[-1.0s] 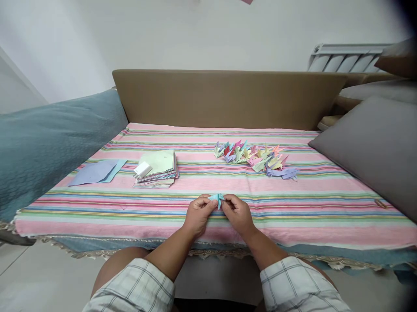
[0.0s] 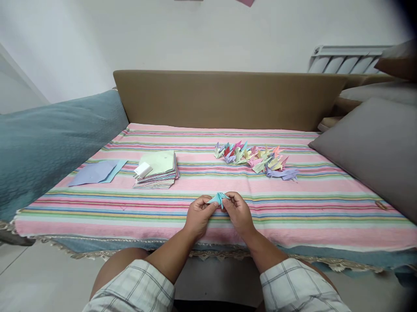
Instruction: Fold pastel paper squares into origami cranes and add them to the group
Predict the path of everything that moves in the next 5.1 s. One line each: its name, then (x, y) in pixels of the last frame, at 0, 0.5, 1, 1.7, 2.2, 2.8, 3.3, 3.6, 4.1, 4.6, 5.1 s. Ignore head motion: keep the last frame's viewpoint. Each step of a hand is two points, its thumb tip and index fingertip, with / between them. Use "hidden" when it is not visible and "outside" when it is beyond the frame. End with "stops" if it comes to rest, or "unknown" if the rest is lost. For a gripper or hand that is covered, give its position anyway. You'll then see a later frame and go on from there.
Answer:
light blue origami crane: (220, 199) (220, 200) (219, 201) (219, 203) (218, 204) (215, 200) (213, 199) (214, 199) (215, 196) (215, 191) (220, 192)
left hand: (218, 203)/(213, 205) (218, 204)/(212, 207) (217, 197)/(215, 201) (219, 200)/(218, 208) (217, 198)/(218, 205) (209, 192)/(214, 197) (208, 189)/(213, 199) (208, 189)/(213, 199) (204, 191)/(206, 197) (203, 191)/(205, 198) (210, 195)/(211, 200)
right hand: (224, 199)/(224, 199) (224, 195)/(224, 203) (223, 199)/(225, 211) (222, 200)/(218, 203) (220, 200)/(220, 208) (222, 193)/(222, 200) (223, 192)/(220, 200) (226, 191)/(222, 200) (231, 189)/(230, 196) (238, 188)/(236, 188) (227, 194)/(226, 193)

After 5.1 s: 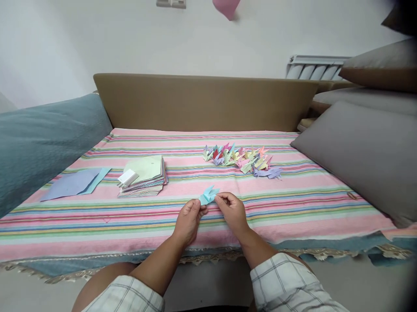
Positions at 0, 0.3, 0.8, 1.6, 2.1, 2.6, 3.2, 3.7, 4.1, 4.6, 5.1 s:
light blue origami crane: (209, 196) (219, 188) (245, 166) (273, 146) (273, 161) (270, 162) (265, 165) stops
white USB charger: (128, 178) (128, 178) (128, 178) (128, 178) (128, 178) (128, 178) (128, 178) (129, 181) (156, 159) (162, 153) (156, 159)
pale green paper square: (145, 168) (145, 168) (145, 168) (145, 168) (145, 168) (145, 168) (145, 168) (145, 168) (143, 172) (141, 171) (111, 170)
left hand: (199, 200)/(201, 205) (196, 199)/(201, 207) (196, 199)/(202, 207) (197, 200)/(202, 209) (197, 201)/(202, 211) (201, 205)/(206, 213) (127, 185)/(116, 177) (122, 190)/(112, 180) (147, 187)/(150, 178) (142, 181)/(147, 182) (105, 180)/(112, 181)
right hand: (217, 197)/(216, 197) (226, 191)/(225, 190) (253, 169)/(251, 170) (279, 147)/(280, 151) (273, 158)/(276, 160) (273, 143)/(268, 143) (163, 175)/(159, 175) (135, 188)/(126, 182) (154, 163)/(158, 158) (161, 157)/(164, 155) (155, 164)/(158, 159)

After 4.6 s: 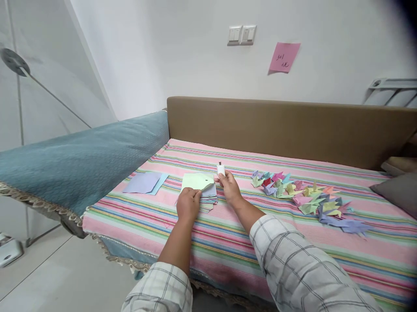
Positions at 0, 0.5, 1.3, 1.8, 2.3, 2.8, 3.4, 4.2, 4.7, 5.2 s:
white USB charger: (221, 170) (215, 174) (212, 176) (216, 174) (220, 172) (203, 181) (206, 179) stops
pale green paper square: (197, 181) (176, 176) (153, 180) stops
lavender paper square: (210, 191) (210, 191) (210, 191) (201, 184) (195, 175) (189, 165) (253, 219) (259, 232) (261, 241) (259, 226)
left hand: (199, 191)/(201, 193) (173, 184)/(175, 185) (151, 188)/(154, 181) (198, 194)/(202, 194) (189, 177)/(191, 182) (183, 172)/(185, 174) (239, 211)/(236, 213) (245, 241)/(248, 224) (242, 243)/(246, 236) (239, 227)/(232, 231)
right hand: (220, 173)/(220, 171) (214, 179)/(214, 173) (211, 180)/(212, 174) (215, 178)/(215, 174) (219, 175)/(219, 173) (201, 187)/(203, 177) (268, 222)/(268, 207) (274, 267)/(268, 235) (286, 250)/(274, 241) (286, 237)/(287, 246)

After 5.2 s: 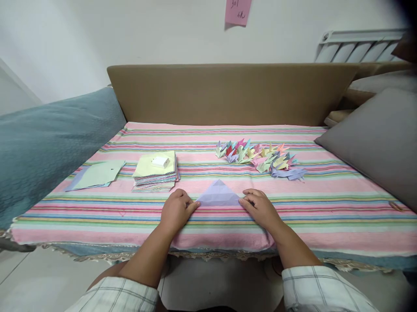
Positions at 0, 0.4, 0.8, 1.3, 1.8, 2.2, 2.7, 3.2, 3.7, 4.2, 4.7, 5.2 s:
lavender paper square: (218, 196) (218, 196) (217, 194) (218, 193) (218, 195) (218, 195) (218, 197) (218, 204) (218, 203) (222, 208) (222, 206) (221, 199)
left hand: (198, 202)/(193, 206) (198, 201)/(198, 189) (232, 239)/(231, 209) (231, 239)/(231, 209) (216, 237)/(216, 212) (199, 212)/(198, 204) (199, 204)/(199, 195) (193, 202)/(198, 203) (221, 229)/(220, 215) (203, 211)/(206, 212) (201, 213)/(204, 209) (199, 206)/(198, 208)
right hand: (241, 200)/(243, 206) (240, 200)/(246, 206) (240, 199)/(245, 204) (235, 212)/(225, 202) (248, 204)/(243, 197) (243, 205)/(241, 198) (240, 206)/(239, 201) (244, 209)/(237, 210) (239, 213)/(239, 215) (235, 222)/(227, 215) (246, 212)/(240, 209) (245, 207)/(245, 210)

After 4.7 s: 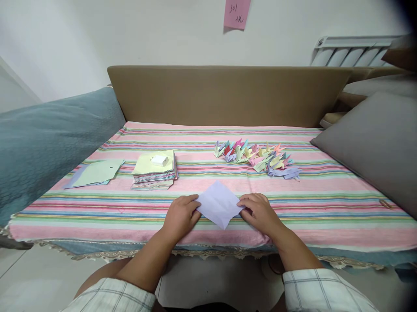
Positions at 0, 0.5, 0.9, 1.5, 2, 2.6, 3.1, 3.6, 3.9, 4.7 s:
lavender paper square: (219, 204) (219, 197) (219, 196) (218, 197) (216, 194) (217, 196) (218, 198) (218, 197) (218, 197) (221, 210)
left hand: (199, 211)/(202, 206) (197, 203)/(196, 205) (197, 202)/(194, 206) (201, 205)/(207, 200) (227, 238)/(231, 214) (215, 238)/(221, 214) (201, 221)/(203, 211) (199, 209)/(197, 194) (197, 207)/(198, 204) (212, 226)/(213, 215)
right hand: (242, 209)/(237, 207) (242, 205)/(242, 208) (241, 201)/(243, 207) (239, 202)/(241, 199) (232, 210)/(224, 205) (240, 204)/(236, 198) (247, 202)/(243, 200) (239, 206)/(238, 197) (239, 205)/(237, 199) (236, 210)/(235, 207)

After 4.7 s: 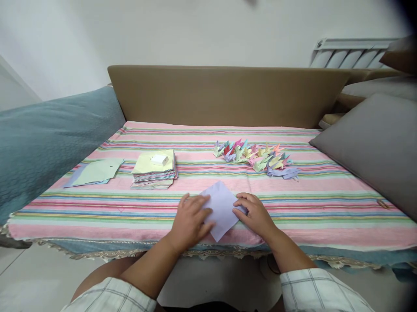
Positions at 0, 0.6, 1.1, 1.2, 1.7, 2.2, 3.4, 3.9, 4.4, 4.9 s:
lavender paper square: (220, 209) (220, 206) (214, 202) (215, 202) (218, 205) (218, 206) (215, 194) stops
left hand: (212, 225)/(213, 214) (205, 217)/(208, 222) (195, 204)/(199, 205) (194, 205)/(200, 204) (199, 208)/(203, 208) (210, 225)/(215, 207) (196, 202)/(192, 204) (195, 200)/(194, 195) (232, 237)/(233, 213) (214, 230)/(212, 212)
right hand: (235, 209)/(234, 206) (236, 209)/(235, 211) (231, 216)/(227, 206) (231, 216)/(227, 205) (235, 215)/(229, 205) (237, 216)/(227, 208) (239, 202)/(240, 205) (237, 199)/(244, 204) (237, 199)/(239, 197) (239, 201)/(239, 197)

